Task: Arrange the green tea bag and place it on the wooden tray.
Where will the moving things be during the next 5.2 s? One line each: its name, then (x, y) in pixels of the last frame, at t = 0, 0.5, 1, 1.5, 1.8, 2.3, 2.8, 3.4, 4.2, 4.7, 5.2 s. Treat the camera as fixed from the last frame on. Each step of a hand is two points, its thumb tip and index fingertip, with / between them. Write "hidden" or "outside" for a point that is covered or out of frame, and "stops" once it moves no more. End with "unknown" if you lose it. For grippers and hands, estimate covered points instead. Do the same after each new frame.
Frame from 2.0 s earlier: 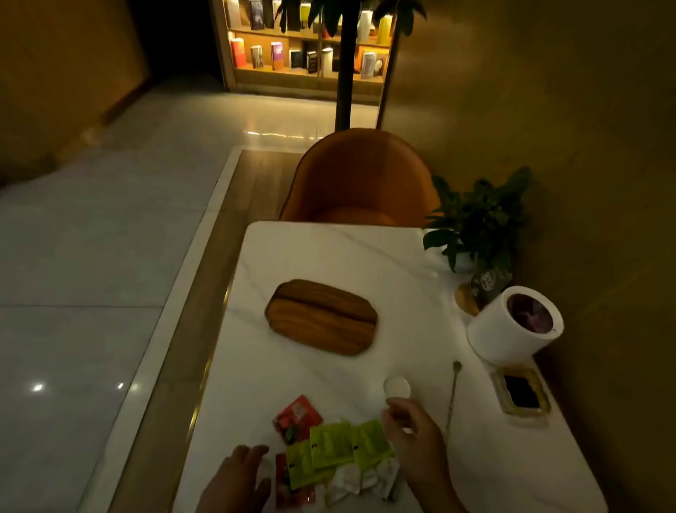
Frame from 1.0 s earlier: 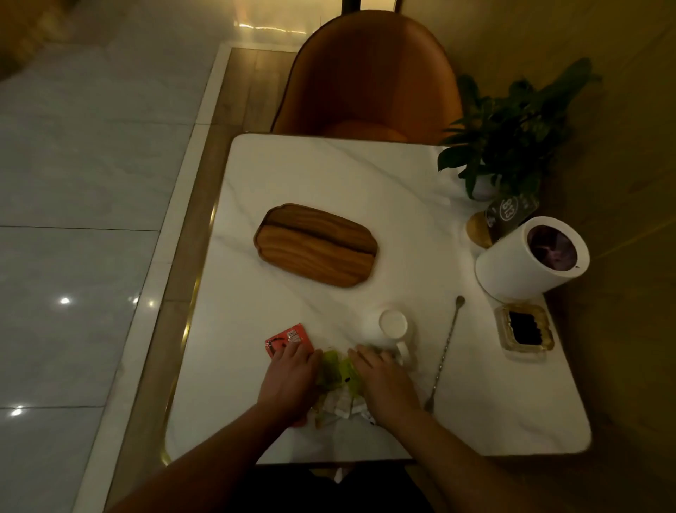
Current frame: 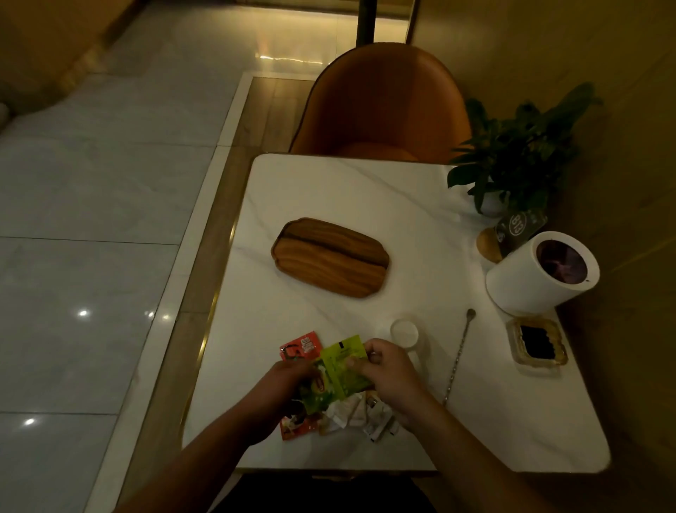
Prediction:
green Lipton tea bags: (333, 373) (313, 384) (318, 383) (316, 370) (323, 364) (314, 363) (287, 372) (240, 397) (241, 403) (281, 388) (289, 375)
left hand: (316, 375)/(322, 383) (301, 353)/(320, 368) (306, 369)/(317, 372) (295, 370)/(309, 359) (303, 363)/(316, 361) (301, 371)/(318, 365) (278, 359)/(285, 363) (236, 387)/(239, 388) (236, 392)/(239, 394) (276, 373)/(280, 379) (275, 363)/(284, 367)
right hand: (349, 360)/(352, 363) (342, 371)/(329, 359) (337, 373)/(337, 346) (345, 367)/(357, 361) (346, 360)/(354, 352) (328, 372)/(334, 377) (321, 365)/(317, 363) (311, 389)/(324, 370) (320, 381)/(328, 378) (312, 395)/(304, 381) (313, 376)/(314, 362)

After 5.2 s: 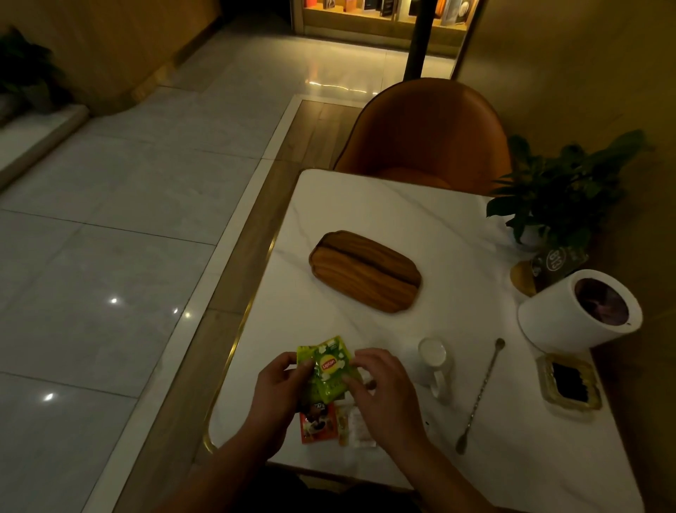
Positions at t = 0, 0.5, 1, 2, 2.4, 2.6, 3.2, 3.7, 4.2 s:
green Lipton tea bags: (324, 370) (331, 371) (341, 364) (333, 331) (342, 302) (345, 278) (347, 247) stops
left hand: (309, 359)/(316, 365) (320, 361)/(327, 364) (331, 355)/(338, 357) (326, 319)/(330, 322) (307, 310)/(298, 297) (312, 312)/(302, 291) (313, 319)/(301, 296) stops
right hand: (345, 375)/(347, 363) (342, 376)/(354, 374) (353, 365)/(346, 358) (348, 335)/(342, 338) (357, 307)/(351, 309) (359, 285)/(353, 283) (360, 253)/(356, 254) (358, 252)/(357, 255) (363, 254)/(363, 257)

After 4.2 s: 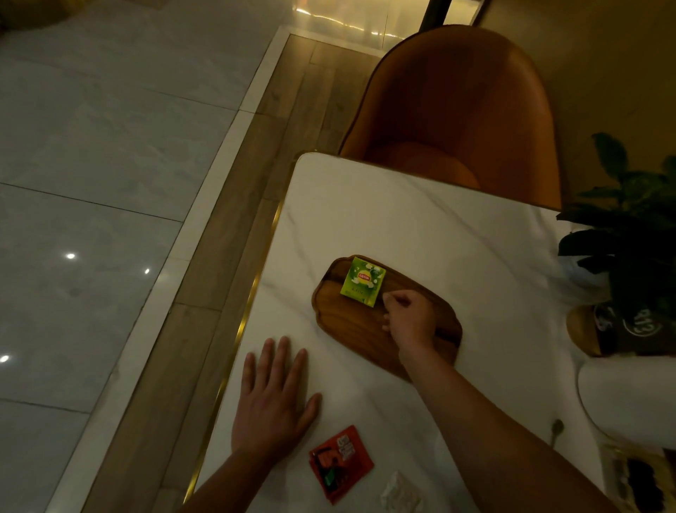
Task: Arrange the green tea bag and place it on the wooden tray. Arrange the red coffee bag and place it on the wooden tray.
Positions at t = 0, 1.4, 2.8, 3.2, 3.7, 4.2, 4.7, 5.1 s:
red Nescafe coffee sachet: (341, 463) (341, 463) (341, 463) (341, 463) (341, 463) (341, 463) (341, 463) (335, 450)
left hand: (318, 396)/(302, 352) (344, 319)/(339, 287) (349, 310)/(345, 286) (346, 312)/(343, 287) (345, 306)/(342, 286) (333, 347)/(333, 327) (331, 504)/(315, 445) (326, 460)/(319, 440)
right hand: (389, 295)/(388, 297) (362, 316)/(381, 292) (361, 301)/(373, 298) (359, 305)/(371, 297) (362, 306)/(371, 302) (381, 333)/(385, 316) (374, 512)/(372, 487) (356, 512)/(362, 481)

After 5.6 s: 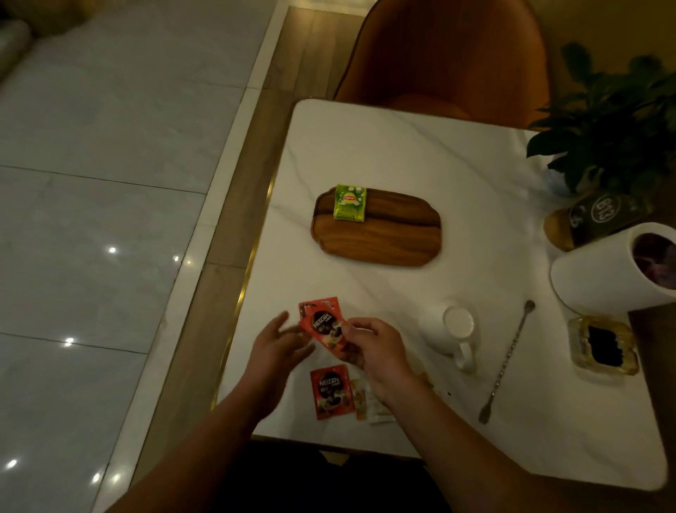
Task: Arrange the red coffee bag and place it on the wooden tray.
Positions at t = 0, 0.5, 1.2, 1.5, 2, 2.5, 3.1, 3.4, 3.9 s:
red Nescafe coffee sachet: (326, 327) (270, 342) (287, 325) (301, 320) (304, 317) hidden hidden hidden hidden
red Nescafe coffee sachet: (319, 307) (316, 317) (306, 327) (323, 328) (329, 310) (301, 322) (280, 346) (310, 335) hidden
red Nescafe coffee sachet: (333, 391) (333, 391) (333, 391) (333, 391) (333, 391) (333, 391) (337, 345) (343, 312) (325, 323)
left hand: (308, 336)/(300, 310) (263, 344)/(271, 332) (289, 327)/(300, 318) (300, 321)/(311, 314) (297, 308)/(315, 304) (291, 327)/(298, 317) (275, 348)/(277, 336) (304, 333)/(310, 322) (314, 322)/(324, 317)
right hand: (342, 328)/(345, 325) (326, 327)/(325, 297) (333, 334)/(316, 316) (343, 316)/(340, 299) (343, 321)/(352, 321) (335, 352)/(337, 340) (348, 339)/(352, 335) (349, 321)/(359, 299) (338, 326)/(349, 330)

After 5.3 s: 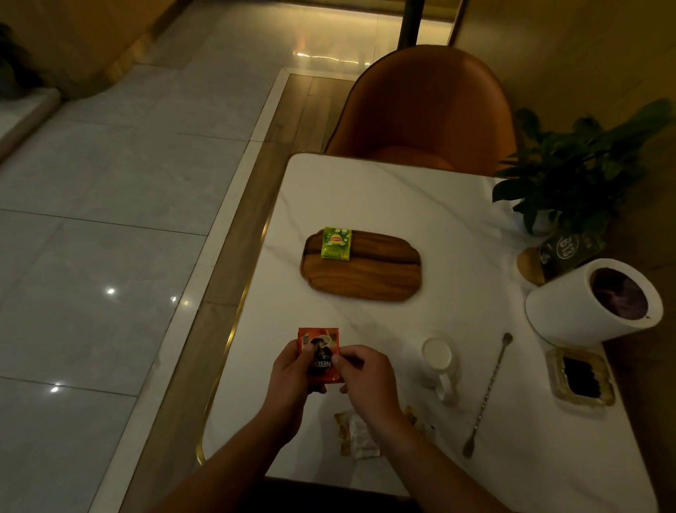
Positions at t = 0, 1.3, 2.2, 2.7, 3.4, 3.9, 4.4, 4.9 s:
red Nescafe coffee sachet: (319, 354) (341, 359) (332, 368) (321, 360) (327, 356) (344, 321) (371, 275) (369, 249)
left hand: (310, 346)/(324, 345) (326, 352)/(331, 343) (327, 346)/(339, 346) (315, 344)/(328, 344) (320, 342)/(333, 349) (314, 313)/(318, 315) (320, 303)/(300, 275) (314, 301)/(299, 279)
right hand: (336, 353)/(333, 351) (335, 332)/(342, 320) (338, 350)/(340, 337) (335, 366)/(339, 375) (343, 356)/(338, 367) (362, 324)/(357, 336) (386, 276)/(382, 284) (384, 250)/(378, 257)

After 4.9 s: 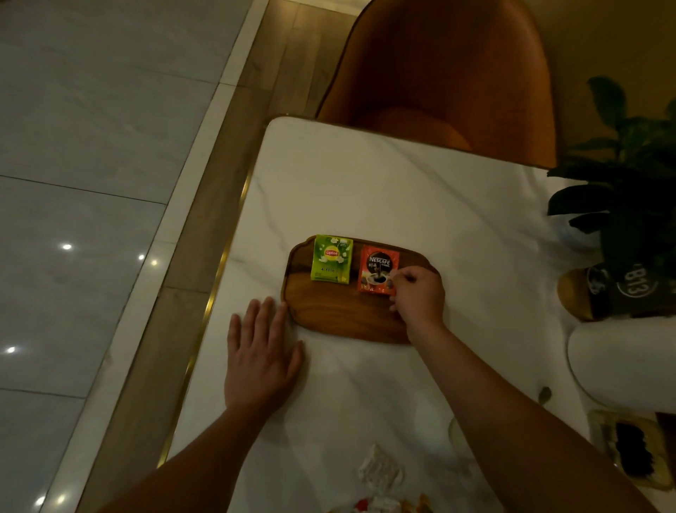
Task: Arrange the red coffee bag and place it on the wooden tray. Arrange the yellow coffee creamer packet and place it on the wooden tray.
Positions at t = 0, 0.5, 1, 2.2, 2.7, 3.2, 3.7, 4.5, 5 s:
red and yellow Coffee-mate creamer packet: outside outside outside outside outside (312, 495) (345, 486) (354, 471) (364, 489)
left hand: (300, 344)/(280, 306) (299, 343)/(281, 306) (297, 342)/(281, 306) (293, 363)/(277, 324) outside/(338, 504) (303, 494)/(304, 501) (320, 503)/(324, 502) (356, 509)/(352, 481) (359, 499)/(375, 506)
right hand: (397, 270)/(389, 280) (389, 264)/(383, 274) (388, 260)/(384, 270) (411, 385)/(408, 383) outside outside outside outside (434, 491)/(430, 489)

